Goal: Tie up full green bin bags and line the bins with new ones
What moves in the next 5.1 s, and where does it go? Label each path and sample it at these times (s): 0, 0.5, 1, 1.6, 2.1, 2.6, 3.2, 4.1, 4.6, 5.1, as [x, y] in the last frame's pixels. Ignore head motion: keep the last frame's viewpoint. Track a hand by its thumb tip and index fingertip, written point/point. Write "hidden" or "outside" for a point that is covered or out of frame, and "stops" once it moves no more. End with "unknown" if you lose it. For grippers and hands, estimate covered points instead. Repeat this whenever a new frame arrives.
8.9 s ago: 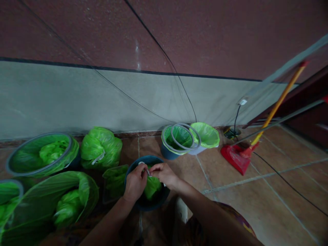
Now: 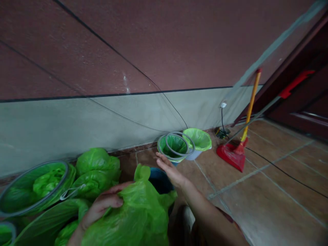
empty green bin bag: [136, 215] [147, 214] [140, 222] [132, 207] [148, 181] [144, 180] [141, 178] [159, 182] [166, 172] [164, 170]
left hand: [123, 202]/[133, 186] [142, 236]/[162, 223] [126, 229]/[141, 211] [118, 202]/[127, 188] unknown
right hand: [156, 161]/[155, 153] [150, 168]/[143, 172] [148, 178]/[145, 176] unknown

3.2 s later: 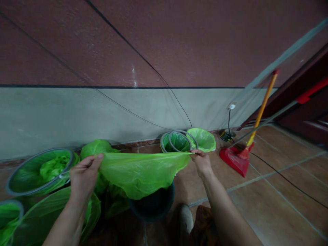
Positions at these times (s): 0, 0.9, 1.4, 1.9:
empty green bin bag: [143, 172] [161, 178] [168, 168] [167, 166]
left hand: [104, 155]/[104, 157] [152, 174]/[153, 178] [132, 169]/[134, 169] [121, 159]/[120, 159]
right hand: [191, 153]/[191, 152] [178, 147]/[177, 148] [216, 144]/[217, 147] [217, 144]/[218, 149]

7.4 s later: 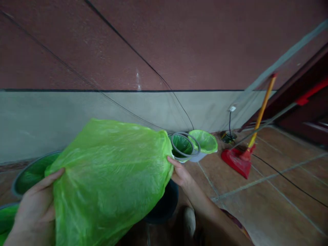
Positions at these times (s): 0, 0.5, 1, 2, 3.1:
empty green bin bag: [110, 178] [124, 187] [129, 183] [178, 185] [154, 192]
right hand: [167, 159]/[162, 157] [177, 158]/[176, 152] [182, 168]/[177, 161] [196, 153]/[199, 155] [161, 194]/[162, 192]

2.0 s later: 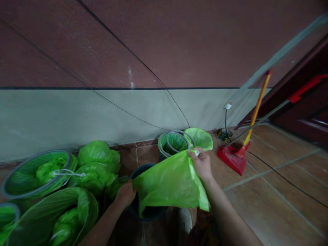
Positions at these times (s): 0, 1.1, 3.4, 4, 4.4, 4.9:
empty green bin bag: [170, 183] [147, 190] [148, 189] [147, 189] [148, 193] [151, 193]
left hand: [135, 186]/[133, 184] [136, 179]/[139, 180] [115, 182]/[115, 186] [119, 178]/[120, 182] [137, 182]/[138, 168] [135, 174]/[137, 175]
right hand: [188, 151]/[191, 153] [154, 192]/[155, 190] unknown

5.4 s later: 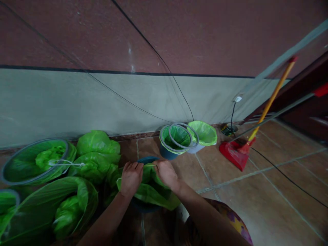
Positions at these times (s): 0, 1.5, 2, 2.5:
empty green bin bag: [150, 187] [155, 201] [151, 189] [149, 193]
left hand: [142, 168]/[143, 167] [143, 171]/[142, 172] [126, 173]/[128, 174] [128, 169]/[130, 171]
right hand: [156, 167]/[155, 170] [150, 169]/[148, 166] [164, 165]/[161, 167] [161, 177]/[159, 162]

